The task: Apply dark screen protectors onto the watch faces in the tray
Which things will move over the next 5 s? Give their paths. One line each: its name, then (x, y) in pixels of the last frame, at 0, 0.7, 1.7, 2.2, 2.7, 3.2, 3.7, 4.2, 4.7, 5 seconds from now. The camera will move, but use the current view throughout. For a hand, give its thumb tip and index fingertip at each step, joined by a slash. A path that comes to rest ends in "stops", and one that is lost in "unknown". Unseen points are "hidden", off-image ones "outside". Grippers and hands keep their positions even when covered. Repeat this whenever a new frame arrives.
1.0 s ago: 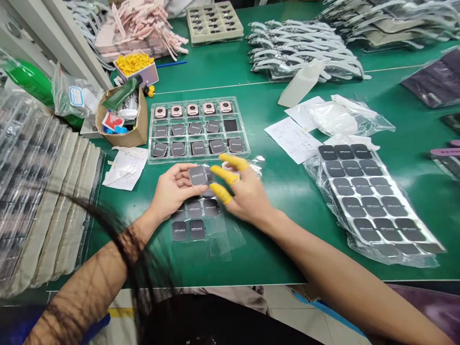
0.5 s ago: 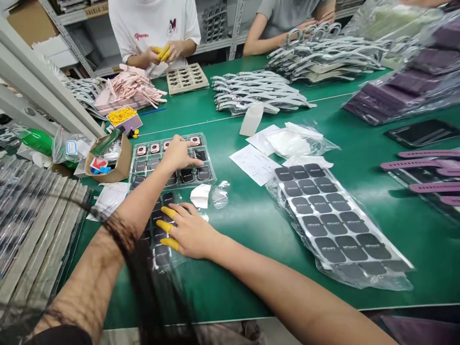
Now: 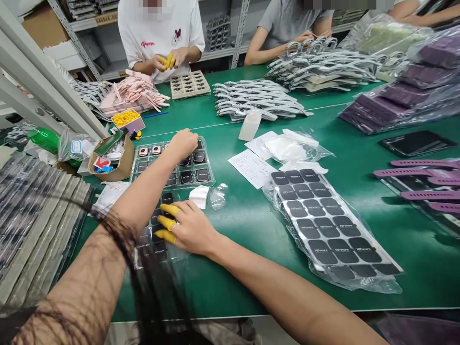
square smartwatch body: (197, 144) (164, 208) (175, 208) (176, 204) (171, 202) (176, 209) (180, 213) (178, 211) (158, 185) (197, 146)
small white wiping cloth: (199, 196) (198, 197) (177, 214) (197, 194) stops
dark screen protector: hidden hidden hidden hidden (159, 240) (175, 212) (176, 213) (178, 211) (158, 185) (197, 146)
left hand: (194, 144)/(196, 147) (172, 208)/(169, 201) (178, 221)/(179, 201) (179, 218)/(177, 200) (175, 215)/(171, 199) (179, 223)/(182, 201) (178, 224)/(185, 205) (179, 224)/(182, 205) (174, 190)/(171, 175) (198, 151)/(193, 137)
right hand: (161, 230)/(159, 217) (199, 192)/(202, 193) (172, 206)/(173, 205) (180, 211)/(183, 202) (160, 234)/(161, 236) (169, 208)/(183, 204) (168, 210)/(183, 206) unknown

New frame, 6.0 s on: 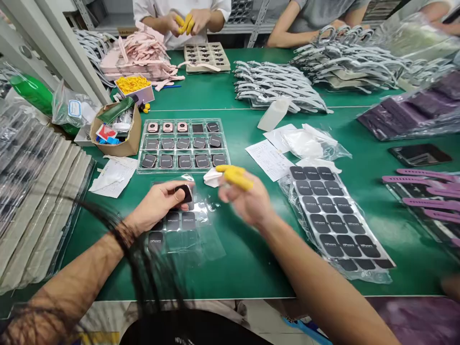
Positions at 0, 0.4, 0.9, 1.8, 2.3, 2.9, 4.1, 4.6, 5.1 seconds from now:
square smartwatch body: (185, 194) (186, 187) (188, 190) (183, 185) (187, 189) (181, 183) (192, 196) stops
small white wiping cloth: (212, 177) (208, 182) (209, 184) (211, 189) stops
dark screen protector: hidden hidden hidden hidden hidden (187, 212) (189, 195) stops
left hand: (195, 194)/(195, 188) (192, 201)/(190, 179) (193, 205)/(194, 186) (190, 200)/(190, 178) (191, 203)/(193, 181) (189, 194)/(187, 179) (192, 208)/(195, 188) stops
right hand: (217, 182)/(215, 186) (203, 186)/(203, 185) (193, 183)/(196, 185) (190, 205)/(190, 192) (196, 197)/(192, 184) (190, 212)/(190, 202) (185, 189)/(198, 189) (186, 188)/(198, 184) (186, 186)/(193, 193)

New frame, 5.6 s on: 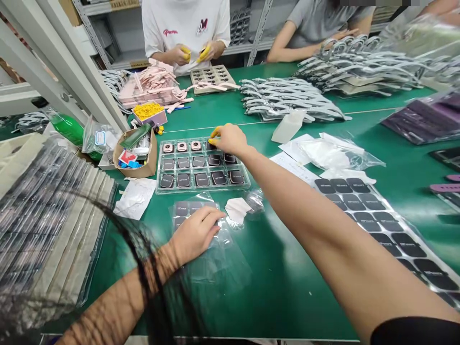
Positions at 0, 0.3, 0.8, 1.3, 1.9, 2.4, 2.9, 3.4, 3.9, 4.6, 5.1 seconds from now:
square smartwatch body: (195, 146) (195, 147) (203, 213) (208, 209) (211, 213) (200, 206) (206, 211) (214, 214) (211, 213) (212, 214) (200, 144)
dark screen protector: (176, 264) (176, 264) (176, 264) (176, 264) (176, 264) (181, 262) (204, 240) (211, 215) (212, 213) (213, 214) (201, 144)
left hand: (217, 226)/(227, 218) (215, 224)/(220, 212) (221, 226)/(206, 194) (217, 223)/(210, 201) (218, 226)/(210, 206) (213, 218)/(201, 202) (215, 225)/(209, 204) (216, 227)/(216, 203) (216, 227)/(215, 204) (219, 228)/(214, 207) (219, 226)/(205, 194)
right hand: (211, 137)/(213, 135) (192, 151)/(199, 145) (205, 209)/(208, 202) (236, 192)/(240, 192) (208, 196)/(215, 208) (181, 262)/(178, 253) (202, 238)/(212, 235) (210, 210)/(219, 207) (208, 211)/(216, 207) (205, 202)/(213, 209) (201, 143)/(204, 142)

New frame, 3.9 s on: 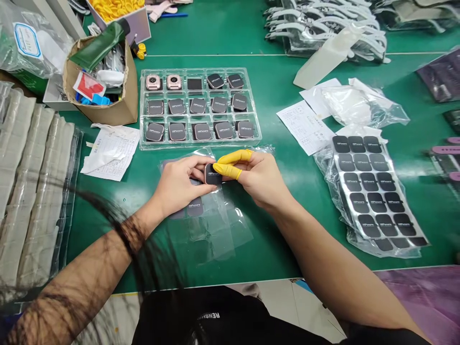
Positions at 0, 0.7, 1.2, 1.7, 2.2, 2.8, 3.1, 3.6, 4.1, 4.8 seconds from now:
square smartwatch body: (213, 173) (213, 174) (198, 78) (195, 80) (191, 83) stops
square smartwatch body: (174, 82) (174, 82) (174, 82) (167, 84) (210, 174) (210, 171) (210, 172) (200, 162) (185, 156) (201, 166)
dark screen protector: (213, 173) (213, 174) (199, 78) (195, 81) (191, 83) stops
dark screen protector: hidden hidden hidden hidden hidden (192, 207) (192, 207) (192, 207) (186, 195) (219, 194)
left hand: (215, 189)/(215, 163) (219, 190)/(214, 166) (220, 188)/(203, 150) (217, 186)/(206, 153) (223, 195)/(215, 166) (217, 189)/(210, 164) (216, 189)/(207, 166) (208, 179)/(198, 159) (199, 172)/(189, 153) (211, 183)/(199, 158)
right hand: (212, 170)/(218, 166) (206, 159)/(212, 168) (199, 75)/(203, 75) (163, 93)/(170, 82) (206, 179)/(216, 175) (263, 165)/(264, 156) (199, 162)/(212, 168) (201, 207)/(197, 185) (192, 194)/(189, 187) (214, 192)/(218, 190)

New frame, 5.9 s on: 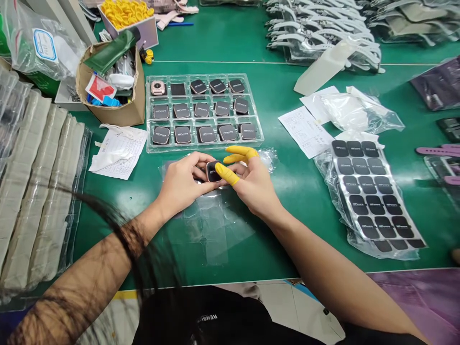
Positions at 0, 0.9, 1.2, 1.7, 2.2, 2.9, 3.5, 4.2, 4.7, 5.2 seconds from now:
square smartwatch body: (213, 172) hidden hidden hidden hidden (175, 90) stops
square smartwatch body: (157, 88) (157, 88) (154, 92) (155, 92) (149, 84) (214, 168) (213, 164) (215, 166) stops
dark screen protector: (213, 172) hidden hidden hidden hidden (175, 90) stops
left hand: (221, 187)/(216, 166) (219, 184)/(210, 151) (219, 182)/(210, 152) (217, 179)/(209, 155) (216, 179)/(206, 155) (215, 184)/(210, 153) (221, 180)/(212, 155) (223, 184)/(214, 160) (222, 184)/(212, 162) (216, 183)/(213, 159)
right hand: (209, 173)/(220, 157) (160, 88)/(168, 81) (153, 97)/(163, 83) (155, 95)/(158, 89) (146, 83)/(154, 81) (211, 166)/(213, 157) (261, 144)/(276, 131) (215, 155)/(213, 160) (230, 141)/(229, 158) (197, 172)/(207, 163)

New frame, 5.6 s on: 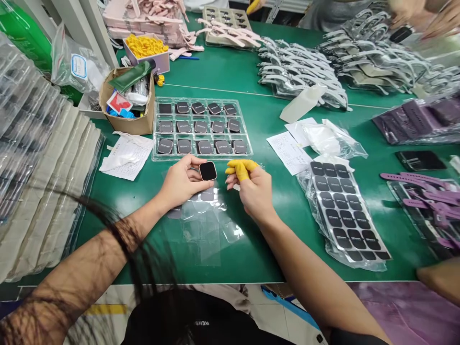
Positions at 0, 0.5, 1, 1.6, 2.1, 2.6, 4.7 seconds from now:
square smartwatch body: (208, 172) (198, 164) (200, 166) (212, 179) (211, 178) (211, 178) hidden
dark screen protector: hidden (180, 204) (174, 219) (213, 178) (212, 178) (211, 178) hidden
left hand: (214, 186)/(205, 166) (208, 178)/(198, 162) (205, 180)/(198, 163) (212, 192)/(215, 171) (213, 192)/(215, 171) (213, 191)/(214, 170) (217, 184)/(200, 161)
right hand: (233, 161)/(227, 167) (179, 209)/(181, 191) (190, 214)/(180, 226) (212, 176)/(221, 174) (212, 174)/(220, 174) (215, 169)/(222, 167) (198, 182)/(197, 171)

